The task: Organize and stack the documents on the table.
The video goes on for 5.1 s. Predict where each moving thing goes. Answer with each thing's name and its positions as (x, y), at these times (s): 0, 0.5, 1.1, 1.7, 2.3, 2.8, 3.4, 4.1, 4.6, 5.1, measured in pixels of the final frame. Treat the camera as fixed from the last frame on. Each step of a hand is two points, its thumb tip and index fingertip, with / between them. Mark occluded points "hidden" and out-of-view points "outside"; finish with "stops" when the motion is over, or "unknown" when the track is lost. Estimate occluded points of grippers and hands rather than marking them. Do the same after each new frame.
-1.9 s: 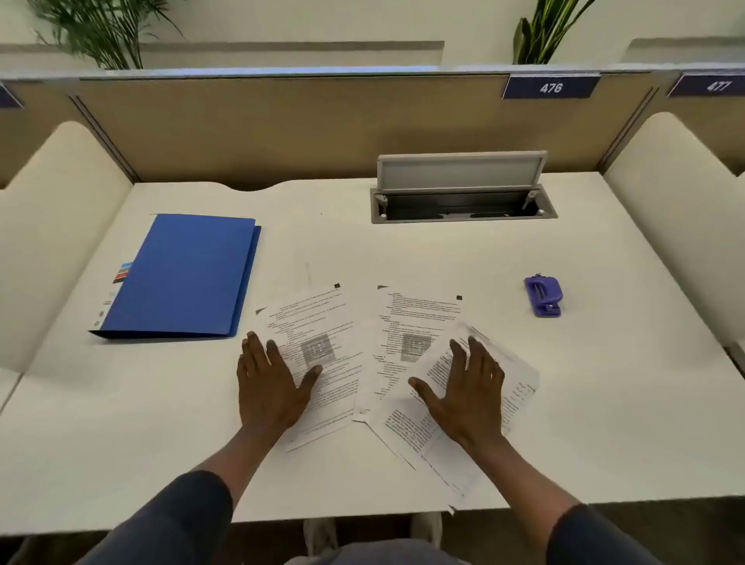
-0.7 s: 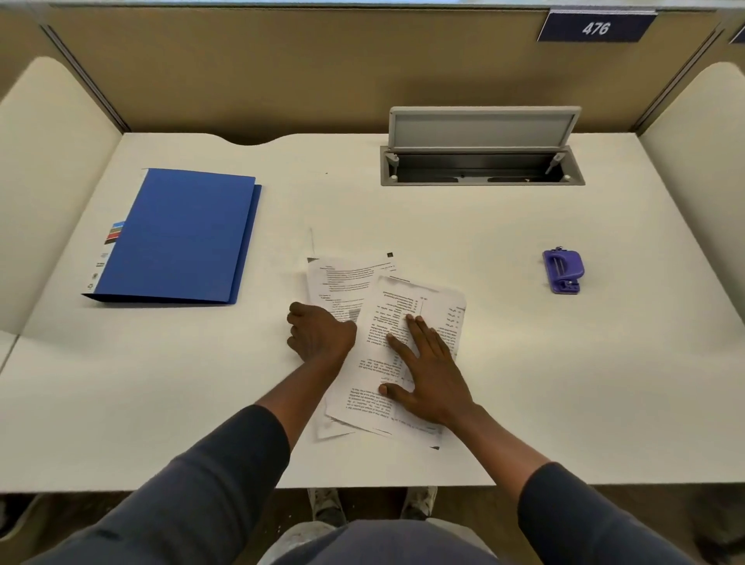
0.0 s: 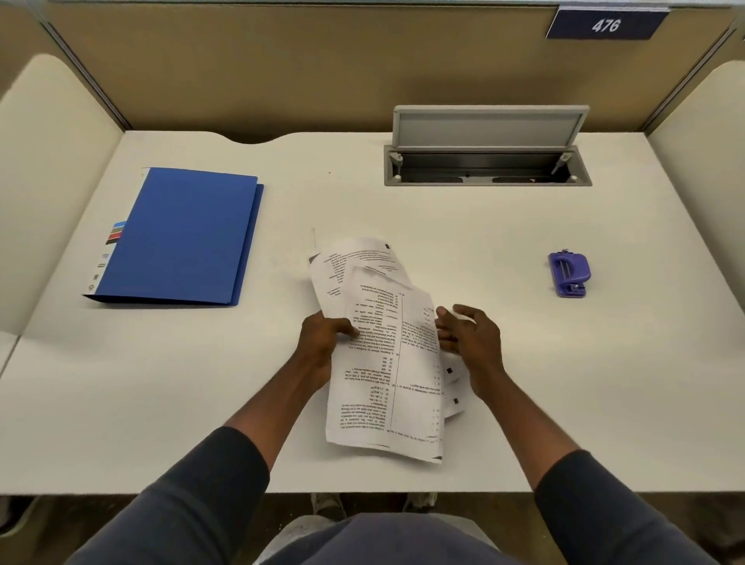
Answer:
stack of printed white papers: (383, 350) (374, 343) (396, 210) (392, 267) (385, 230) (392, 248) stops
left hand: (356, 339)/(359, 316) (346, 328)/(347, 309) (342, 234)/(342, 217) (346, 260)/(340, 247) (334, 237)/(330, 223) (350, 263)/(340, 244) (347, 272)/(342, 256) (341, 267)/(331, 243) (343, 262)/(331, 240) (348, 266)/(334, 243)
right hand: (438, 311)/(452, 310) (425, 313)/(442, 312) (422, 237)/(433, 212) (402, 276)/(416, 247) (411, 244)/(425, 218) (406, 264)/(415, 250) (407, 262)/(416, 252) (407, 257)/(416, 246) (412, 241)/(415, 240) (407, 259)/(417, 241)

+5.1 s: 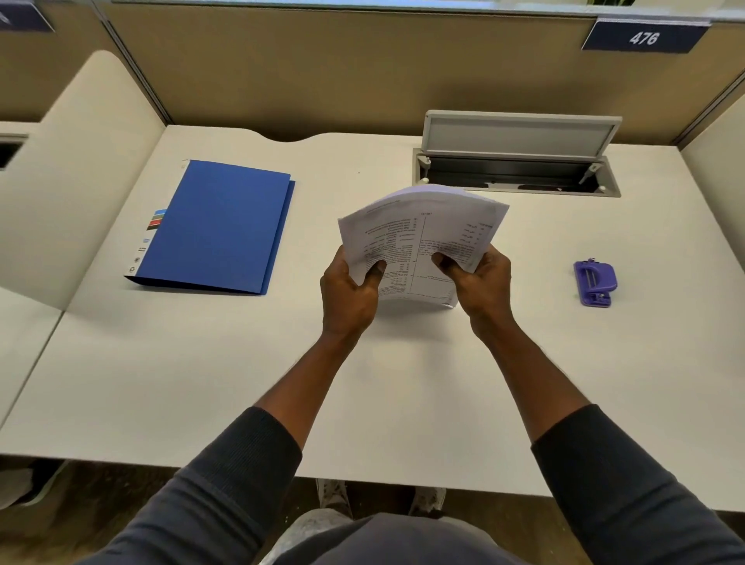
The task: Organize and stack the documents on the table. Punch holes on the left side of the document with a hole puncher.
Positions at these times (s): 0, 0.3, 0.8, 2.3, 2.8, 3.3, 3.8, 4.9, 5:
stack of printed white papers: (420, 241) (420, 243) (421, 243) (419, 374) (451, 345) (469, 314) (508, 297) (546, 280) (550, 281)
left hand: (379, 261)/(366, 238) (373, 260)/(365, 240) (375, 266)/(367, 247) (408, 330)/(413, 323) (383, 302)/(373, 297) (445, 311)/(440, 310) (478, 283)/(471, 275) (521, 271)/(512, 265) (524, 271)/(515, 265)
right hand: (436, 257)/(448, 240) (438, 259)/(449, 244) (433, 266)/(446, 246) (425, 308)/(419, 289) (485, 303)/(491, 304) (512, 325)/(517, 330) (569, 307)/(574, 318) (606, 252)/(611, 253) (608, 255)/(610, 251)

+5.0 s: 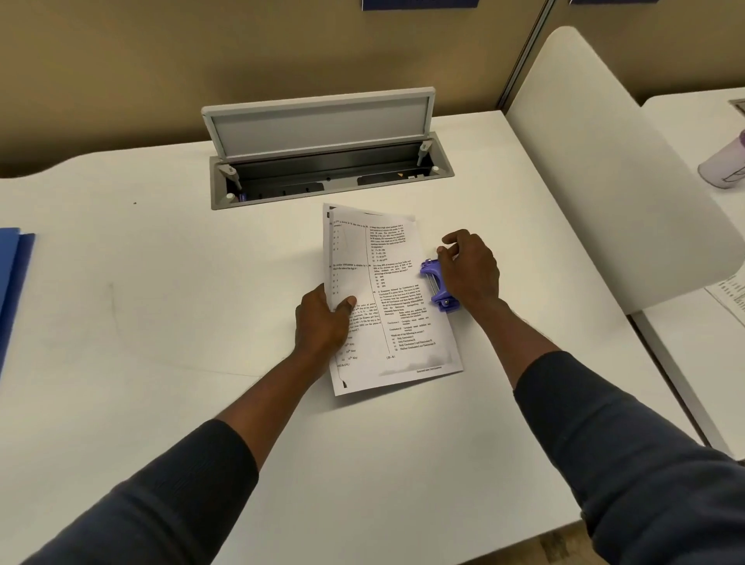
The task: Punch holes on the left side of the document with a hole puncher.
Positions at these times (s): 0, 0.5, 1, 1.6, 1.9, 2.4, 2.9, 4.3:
stack of printed white papers: (384, 299) (385, 306) (389, 308) (391, 310) stops
right hand: (444, 249)/(447, 244) (442, 245)/(450, 251) (457, 271)/(457, 286) (452, 273)/(455, 282) (451, 273)/(454, 283) (430, 225)/(450, 232) (433, 226)/(448, 223) (425, 245)/(443, 238)

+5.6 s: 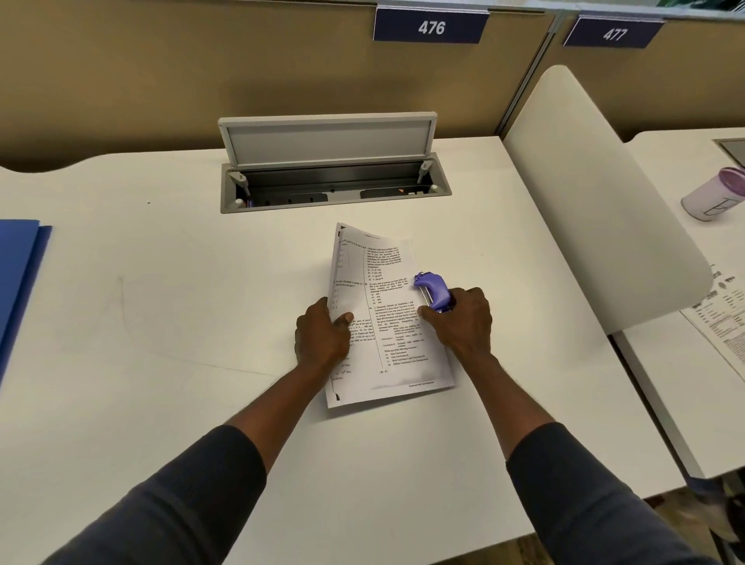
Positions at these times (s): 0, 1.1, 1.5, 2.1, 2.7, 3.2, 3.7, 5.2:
stack of printed white papers: (382, 319) (366, 307) (362, 306) (366, 310) (371, 315) (377, 319) (374, 323) (381, 328)
left hand: (347, 311)/(335, 305) (336, 297)/(325, 287) (332, 297)/(320, 287) (335, 301)/(323, 293) (339, 308)/(326, 302) (346, 313)/(337, 307) (342, 318)/(334, 312) (345, 324)/(335, 320)
right hand: (423, 312)/(440, 313) (420, 314)/(437, 303) (421, 312)/(435, 294) (414, 312)/(441, 286) (401, 308)/(408, 296) (415, 306)/(405, 293) (423, 309)/(405, 287) (415, 298)/(413, 280)

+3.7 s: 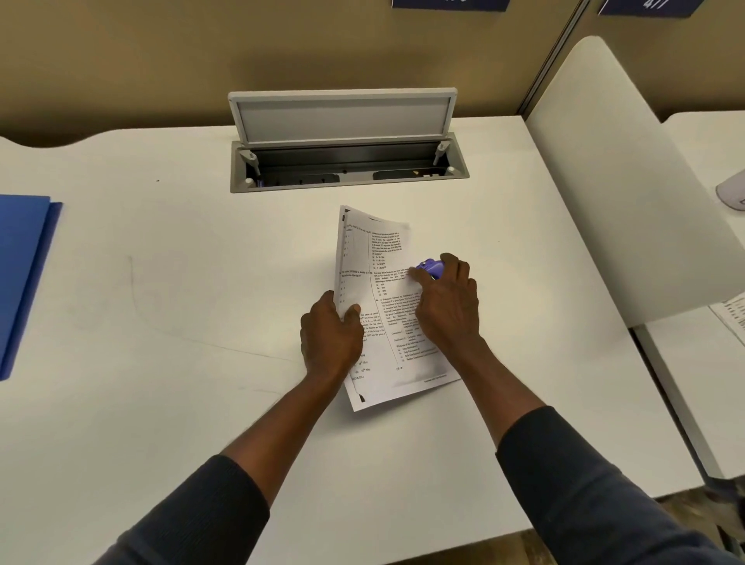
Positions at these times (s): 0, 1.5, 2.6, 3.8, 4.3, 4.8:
stack of printed white papers: (385, 309) (392, 314) (400, 318) (291, 356) (171, 356) (132, 389)
left hand: (353, 303)/(344, 297) (355, 309)/(345, 305) (356, 311)/(349, 311) (250, 357)/(243, 350) (129, 393)/(129, 374) (103, 394)/(103, 380)
right hand: (436, 296)/(417, 273) (427, 285)/(426, 266) (424, 287)/(428, 267) (393, 278)/(409, 257) (239, 357)/(243, 330) (214, 372)/(206, 371)

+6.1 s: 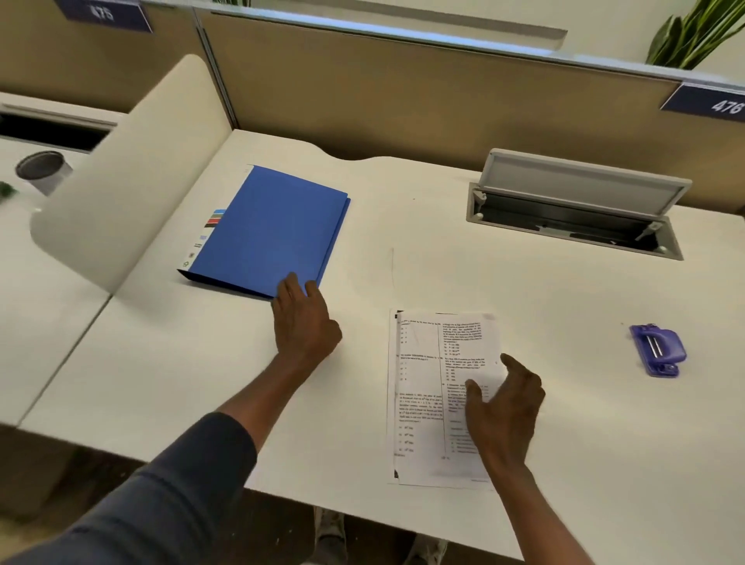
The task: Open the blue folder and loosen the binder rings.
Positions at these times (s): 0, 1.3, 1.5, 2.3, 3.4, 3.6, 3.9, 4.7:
blue ring binder folder: (270, 233) (251, 297) (240, 313) (269, 334) (284, 339) (285, 339) (281, 339) (276, 331)
left hand: (325, 323)/(309, 293) (154, 339)/(171, 344) (109, 354)/(129, 346) (142, 383)/(151, 414) (267, 353)/(255, 341) (267, 351)/(251, 342) (267, 350)/(253, 337) (251, 343)/(242, 341)
right hand: (471, 387)/(505, 361) (299, 352)/(309, 323) (278, 344)/(287, 316) (272, 349)/(275, 341) (282, 353)/(278, 349) (282, 353)/(278, 351) (276, 350)/(278, 349) (312, 356)/(307, 343)

